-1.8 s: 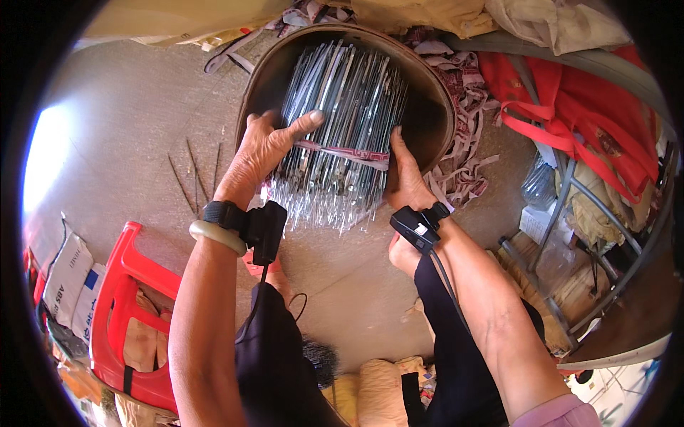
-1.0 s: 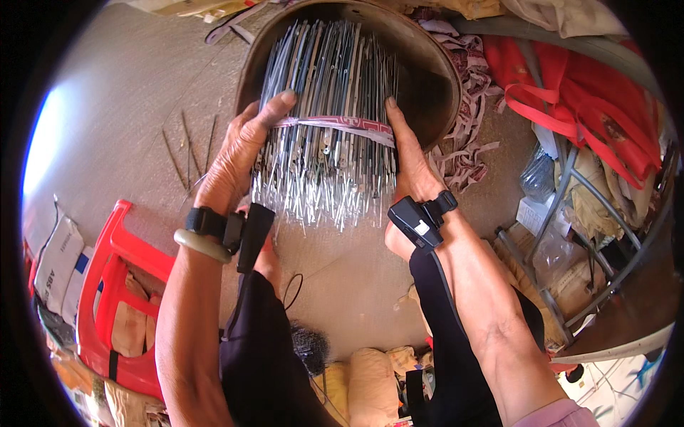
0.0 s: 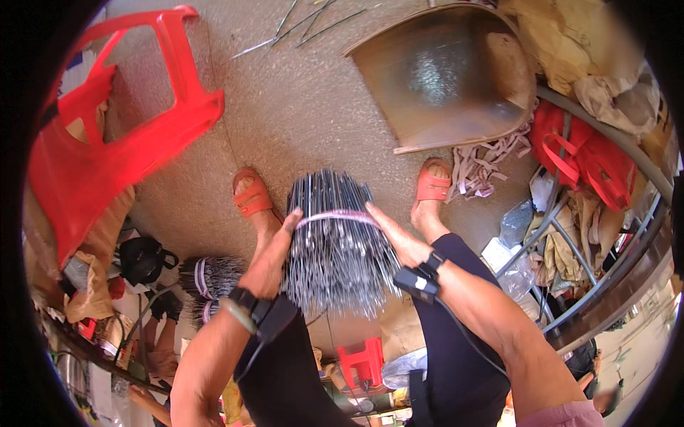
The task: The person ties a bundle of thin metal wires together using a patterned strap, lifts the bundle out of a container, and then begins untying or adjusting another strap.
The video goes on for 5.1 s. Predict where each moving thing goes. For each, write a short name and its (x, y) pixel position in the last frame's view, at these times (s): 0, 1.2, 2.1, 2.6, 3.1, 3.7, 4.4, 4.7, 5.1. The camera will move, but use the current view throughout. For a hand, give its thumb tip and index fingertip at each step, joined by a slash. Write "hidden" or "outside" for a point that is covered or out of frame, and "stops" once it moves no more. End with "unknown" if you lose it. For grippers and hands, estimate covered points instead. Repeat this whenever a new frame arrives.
tied bundle of thin metal wires: (336, 240) (335, 219) (291, 293) outside outside outside (371, 421) (391, 406) (413, 387)
left hand: (297, 210)/(312, 222) (296, 189)/(315, 200) (235, 312)/(249, 269) outside/(193, 413) outside outside/(357, 425) outside/(388, 410) (402, 412)/(405, 398) (424, 392)/(427, 376)
right hand: (368, 203)/(346, 223) (357, 178)/(344, 196) (327, 246)/(337, 238) outside/(189, 412) outside outside/(301, 426) (365, 422)/(359, 408) (386, 408)/(380, 394) (409, 390)/(403, 378)

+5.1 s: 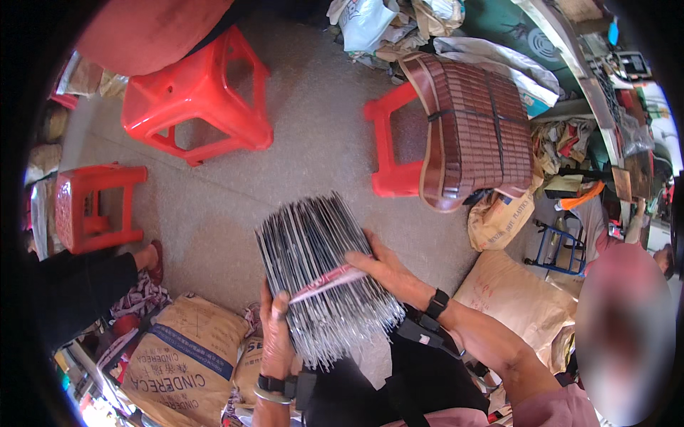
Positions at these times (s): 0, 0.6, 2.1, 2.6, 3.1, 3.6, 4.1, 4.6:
tied bundle of thin metal wires: (325, 278) (310, 123) (348, 86) (348, 86) (348, 86) hidden hidden hidden
left hand: (282, 295)/(275, 274) (278, 114)/(278, 121) (261, 191)/(260, 180) (194, 234)/(195, 227) (249, 216)/(254, 203) (411, 280)/(419, 265) (452, 379)/(455, 371) outside
right hand: (349, 253)/(358, 233) (335, 100)/(340, 114) (346, 151)/(358, 148) (370, 324)/(380, 314) (371, 387)/(371, 380) (347, 397)/(341, 388) (396, 425)/(395, 415) outside

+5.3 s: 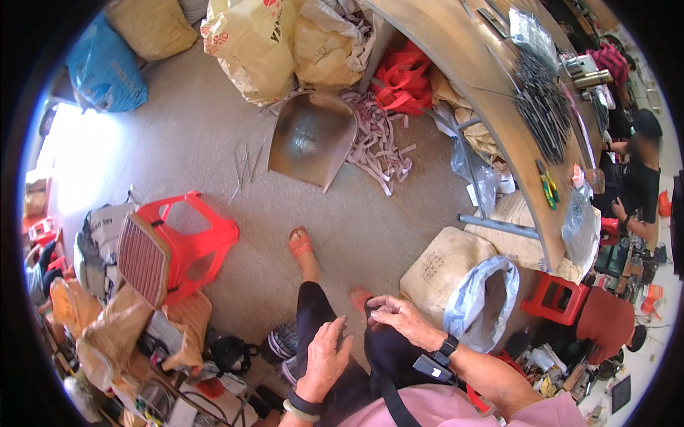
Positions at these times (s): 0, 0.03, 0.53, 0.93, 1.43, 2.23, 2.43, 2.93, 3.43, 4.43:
long white and pink patterned strap: hidden hidden hidden (367, 157) (414, 162) (406, 217) (399, 215) (421, 198) (415, 162) (340, 130)
left hand: (348, 335)/(344, 316) (342, 327)/(339, 308) (316, 228)/(315, 214) (339, 227)/(337, 209) (362, 207)/(360, 203) (343, 135)/(354, 138) (328, 103)/(343, 106) (462, 242)/(459, 236) (402, 178)/(410, 194) (330, 133)/(339, 139)
right hand: (376, 312)/(371, 304) (372, 304)/(367, 295) (362, 197)/(367, 182) (359, 176)/(359, 167) (418, 160)/(417, 160) (464, 263)/(462, 265) (476, 267)/(477, 268) (423, 153)/(407, 162) (408, 204)/(404, 207) (329, 142)/(333, 110)

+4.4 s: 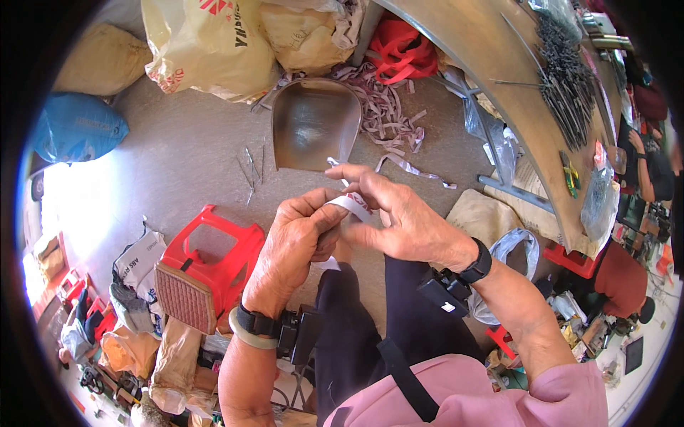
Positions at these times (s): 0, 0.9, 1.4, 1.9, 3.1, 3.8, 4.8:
long white and pink patterned strap: (351, 201) (339, 184) (357, 205) (356, 235) (349, 226) (344, 234) (369, 214)
left hand: (341, 207)/(351, 205) (331, 217)/(350, 234) (327, 227)/(344, 232) (390, 323)/(380, 259) (389, 251)/(391, 258) (389, 251)/(385, 243) (393, 241)/(388, 238)
right hand: (343, 227)/(337, 175) (383, 133)/(355, 126) (388, 189)/(378, 182) (408, 308)/(416, 297) (397, 286)/(400, 278) (404, 268)/(406, 261) (409, 240)/(407, 229)

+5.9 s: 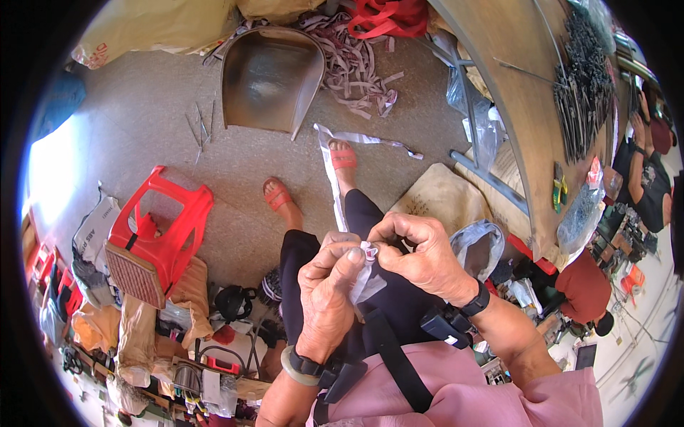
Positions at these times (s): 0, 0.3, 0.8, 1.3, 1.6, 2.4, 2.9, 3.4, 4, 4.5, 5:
long white and pink patterned strap: (338, 208) (329, 209) (330, 216) (334, 210) (337, 211) (336, 205) (335, 207) (317, 205) (337, 201) (342, 205) (323, 193)
left hand: (358, 255)/(367, 253) (355, 246)/(360, 242) (348, 257)/(347, 262) (355, 258)/(353, 255) (358, 265)/(352, 263) (374, 247)/(370, 246) (376, 246)/(365, 229) (354, 241)/(352, 238) (344, 233)/(344, 232) (352, 256)/(349, 250) (335, 224)/(328, 220)
right hand: (376, 252)/(373, 245) (375, 247)/(376, 239) (378, 232)/(378, 230) (375, 238)/(374, 233) (378, 239)/(375, 235) (383, 230)/(382, 224) (379, 235)/(382, 230) (376, 240)/(382, 235) (364, 231)/(362, 224) (361, 239)/(362, 236) (356, 225)/(366, 219)

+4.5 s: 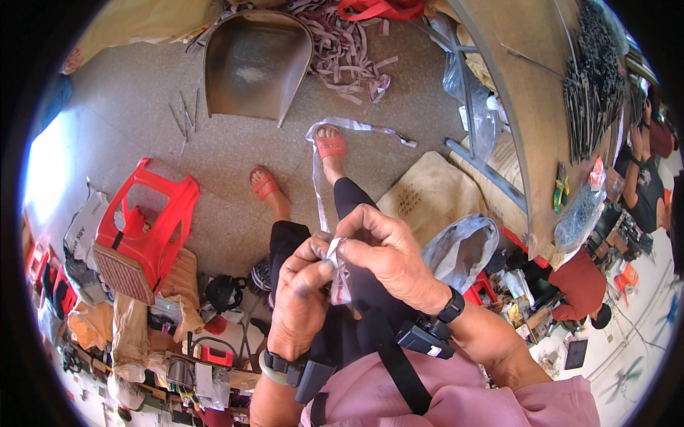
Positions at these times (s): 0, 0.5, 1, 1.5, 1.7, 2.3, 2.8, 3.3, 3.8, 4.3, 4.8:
long white and pink patterned strap: (321, 208) (300, 194) (313, 176) (334, 151) (308, 127) (263, 92) (246, 89) (269, 60) (270, 63) (268, 69) (265, 68)
left hand: (331, 266)/(328, 257) (314, 226)/(306, 223) (333, 229)/(335, 214) (163, 150)/(165, 143) (145, 145)/(149, 134) (199, 103)/(202, 100) (163, 98)/(169, 94) (203, 67)/(203, 66) (202, 64)/(202, 64) (203, 63)/(204, 61) (182, 152)/(178, 150)
right hand: (341, 246)/(342, 242) (336, 231)/(347, 224) (356, 239)/(357, 199) (388, 170)/(383, 166) (434, 146)/(430, 147) (329, 111)/(328, 71) (321, 92)/(323, 91) (324, 76)/(328, 78) (318, 85)/(321, 87) (323, 76)/(328, 75) (331, 98)/(331, 92)

